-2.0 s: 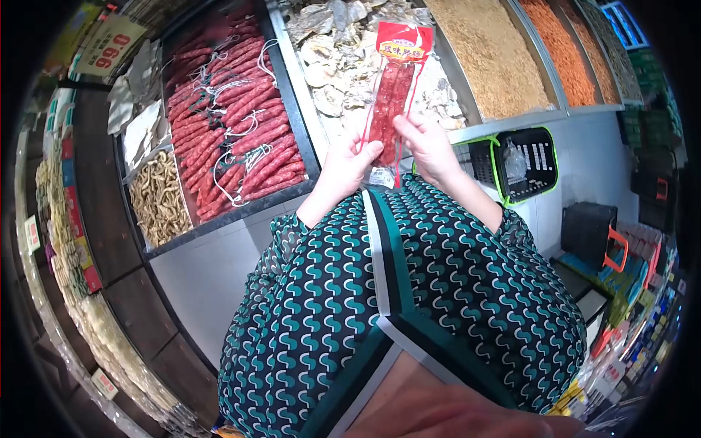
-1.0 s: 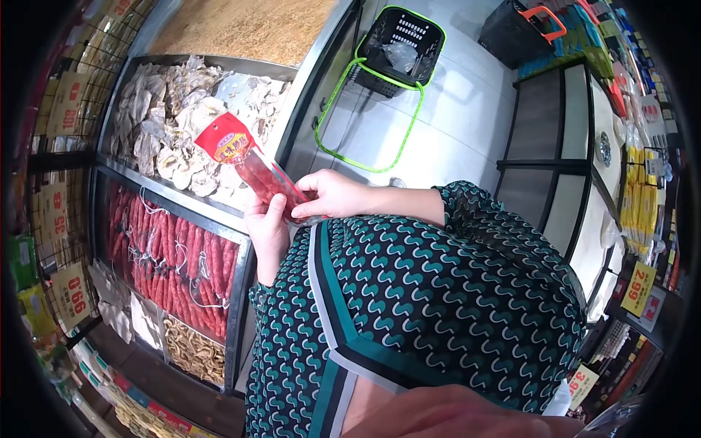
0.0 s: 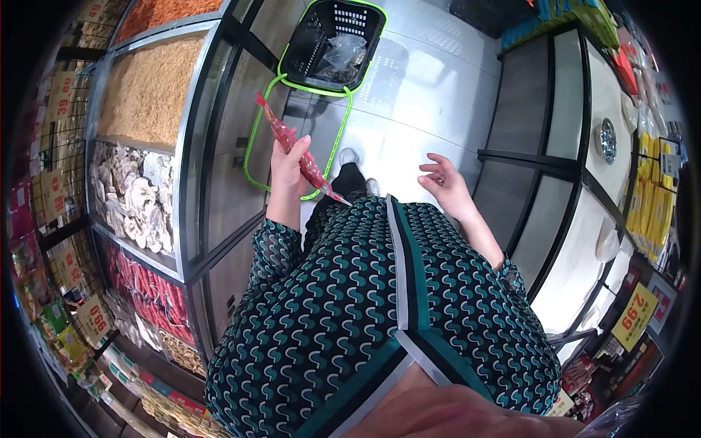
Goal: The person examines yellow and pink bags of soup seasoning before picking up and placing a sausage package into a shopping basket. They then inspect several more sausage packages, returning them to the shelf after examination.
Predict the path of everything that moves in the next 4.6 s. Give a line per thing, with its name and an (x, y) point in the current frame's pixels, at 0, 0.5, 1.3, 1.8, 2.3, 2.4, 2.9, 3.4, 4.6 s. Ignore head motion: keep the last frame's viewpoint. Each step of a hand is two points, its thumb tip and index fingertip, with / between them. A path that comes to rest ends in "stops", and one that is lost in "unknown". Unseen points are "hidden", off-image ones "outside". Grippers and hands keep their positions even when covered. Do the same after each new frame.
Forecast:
red sausage package: (296, 148) (320, 121) (405, 119) (423, 130) (422, 133) (421, 133) (419, 130) (478, 105) (277, 364)
clear plastic bag: (344, 55) (344, 55) (344, 55) (373, 11) (372, 15) (376, 12) (491, 32) (490, 177) (253, 362)
left hand: (307, 139)/(297, 131) (328, 114)/(328, 112) (407, 114)/(414, 114) (421, 137)/(433, 133) (417, 137)/(430, 134) (418, 137)/(430, 133) (436, 136)/(429, 120) (470, 124)/(465, 108) (297, 366)/(275, 360)
right hand: (420, 180)/(428, 157) (440, 118)/(449, 97) (429, 35)/(426, 22) (388, 25)/(385, 22) (392, 23)/(395, 24) (398, 19)/(399, 21) (458, 4)/(451, 6) (548, 141)/(533, 148) (296, 271)/(256, 264)

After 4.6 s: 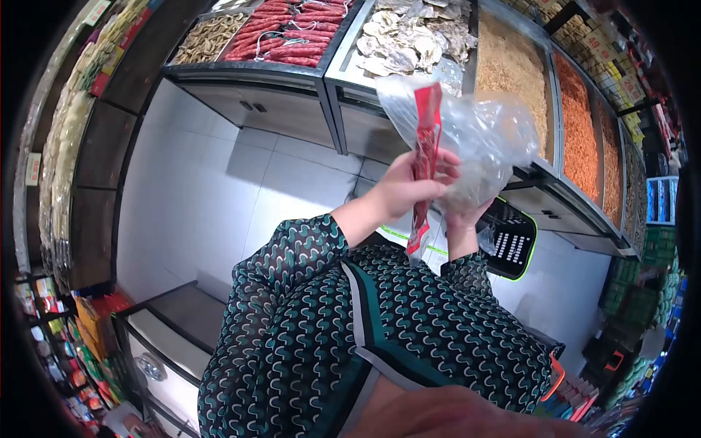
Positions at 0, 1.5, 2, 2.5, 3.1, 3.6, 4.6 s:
red sausage package: (425, 162) (417, 31) (428, 10) outside outside outside outside
clear plastic bag: (471, 137) (427, 55) (452, 42) outside outside outside outside
left hand: (441, 191)/(454, 162) (427, 36)/(428, 38) (428, 17)/(428, 17) outside outside outside outside
right hand: (500, 195)/(471, 163) (465, 87)/(469, 90) (504, 70)/(505, 73) (542, 16)/(543, 18) outside (436, 33)/(423, 27) outside

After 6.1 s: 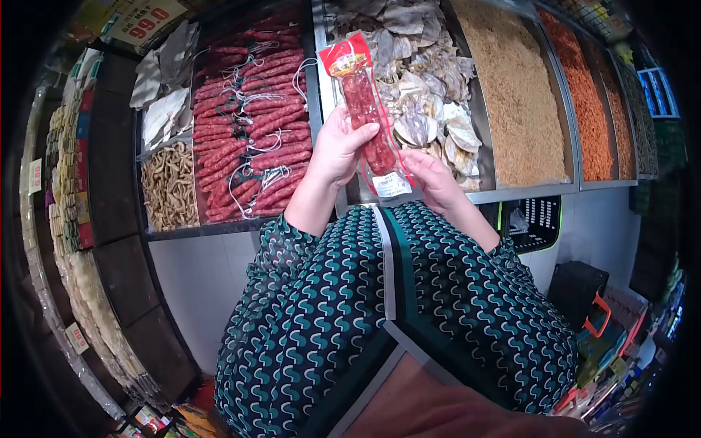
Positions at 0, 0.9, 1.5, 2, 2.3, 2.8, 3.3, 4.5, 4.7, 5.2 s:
red sausage package: (366, 115) (388, 151) (454, 50) hidden hidden hidden hidden hidden hidden hidden
red sausage package: hidden hidden hidden hidden hidden hidden hidden (536, 23) (423, 100) (409, 121)
left hand: (376, 125)/(375, 105) (389, 169)/(384, 156) (332, 147)/(316, 125) (266, 188)/(255, 177) (275, 182)/(264, 173) (278, 180)/(267, 169) (279, 181)/(269, 171) (333, 145)/(334, 132) (396, 137)/(397, 129) (405, 155)/(403, 146)
right hand: (407, 160)/(390, 155) (415, 205)/(409, 190) (466, 104)/(465, 87) unknown

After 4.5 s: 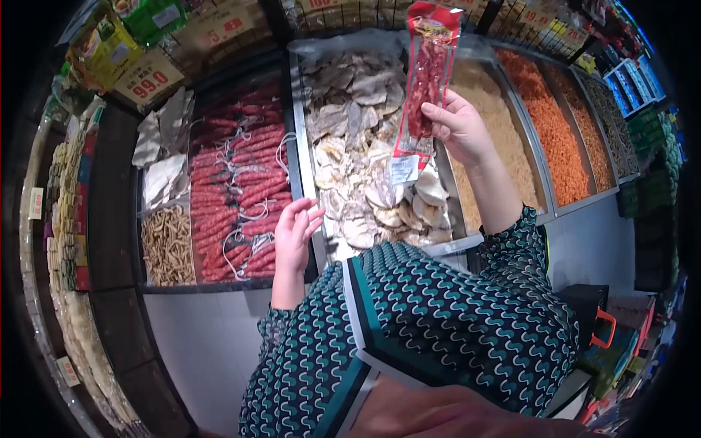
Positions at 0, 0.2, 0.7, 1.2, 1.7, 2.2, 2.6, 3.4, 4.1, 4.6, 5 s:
red sausage package: (426, 85) (374, 167) (367, 186) (360, 174) (326, 191) (333, 198) (335, 198) stops
left hand: (305, 212)/(306, 201) (355, 202)/(358, 194) (365, 216)/(365, 208) (348, 205)/(338, 192) (338, 198)/(337, 187) (332, 199)/(332, 189) (329, 199)/(333, 193) (331, 200)/(334, 191) (329, 204)/(332, 193) (327, 203)/(330, 193) (332, 204)/(334, 191)
right hand: (427, 104)/(419, 89) (377, 179)/(372, 167) (375, 199)/(366, 196) (369, 213)/(366, 201) (358, 215)/(372, 187) (363, 229)/(360, 219) (361, 232)/(359, 224) stops

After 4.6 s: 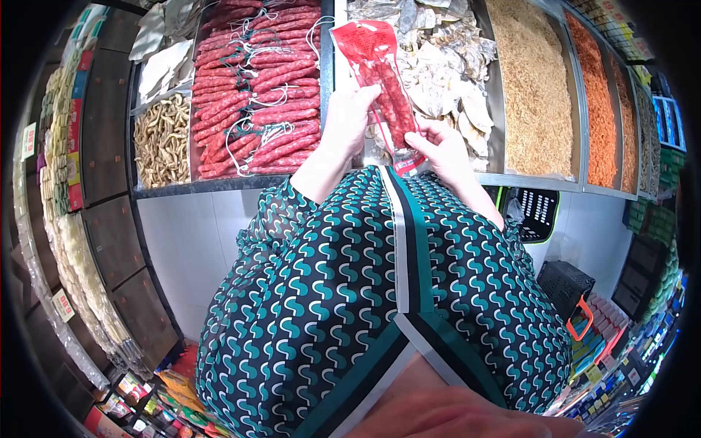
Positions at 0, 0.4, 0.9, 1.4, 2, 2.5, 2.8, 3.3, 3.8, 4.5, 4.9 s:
red sausage package: (383, 93) (385, 92) (385, 92) (387, 96) (382, 96) (387, 90) (392, 82) (392, 79) (558, 8) hidden hidden
left hand: (375, 89)/(380, 78) (383, 91)/(387, 77) (366, 74)/(378, 79) (378, 88)/(384, 78) (374, 87)/(381, 77) (357, 70)/(384, 66) (390, 90)/(392, 77) (407, 99)/(388, 89) (361, 103)/(360, 97) (331, 135)/(330, 129) (339, 125)/(338, 120)
right hand: (408, 139)/(404, 128) (410, 134)/(405, 128) (409, 136)/(404, 129) (410, 138)/(405, 130) (409, 138)/(404, 130) (417, 127)/(404, 124) (418, 119)/(395, 123) (417, 135)/(417, 116) (575, 42)/(572, 32) unknown

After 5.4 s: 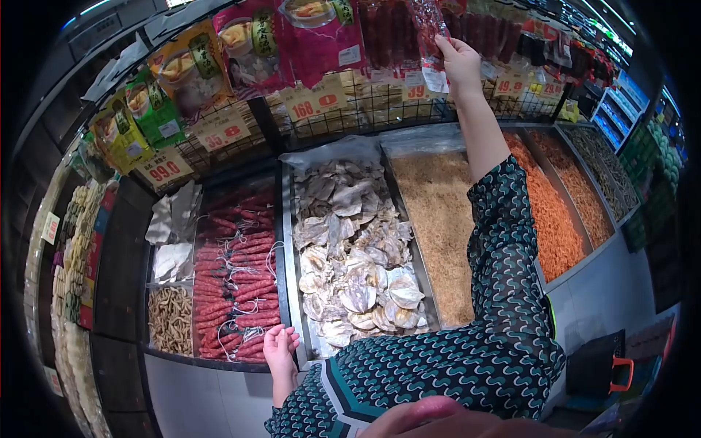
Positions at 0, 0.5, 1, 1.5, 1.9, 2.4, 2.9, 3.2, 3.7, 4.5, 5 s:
red sausage package: (429, 33) (411, 38) (411, 38) (411, 38) hidden hidden hidden hidden hidden hidden hidden
red sausage package: (456, 25) (456, 25) (447, 29) (439, 63) (330, 274) (304, 299) (305, 300) (301, 289) (285, 298) (341, 296) (321, 317)
left hand: (282, 331)/(281, 327) (280, 332)/(280, 328) (281, 332)/(282, 329) (278, 330)/(278, 326) (308, 297)/(316, 288) (315, 277)/(325, 275) (315, 271)/(324, 269) (304, 264)/(309, 262) (284, 283)/(299, 276) (288, 313)/(298, 286) (280, 308)/(288, 285)
right hand: (438, 36)/(434, 38) (436, 52)/(467, 49) (438, 53)/(464, 48) (450, 55)/(461, 58) (346, 284)/(341, 267) (326, 304)/(323, 297) (326, 302)/(323, 297) (326, 315)/(322, 310) (330, 341)/(327, 333) (373, 318)/(373, 296) (353, 343)/(348, 321)

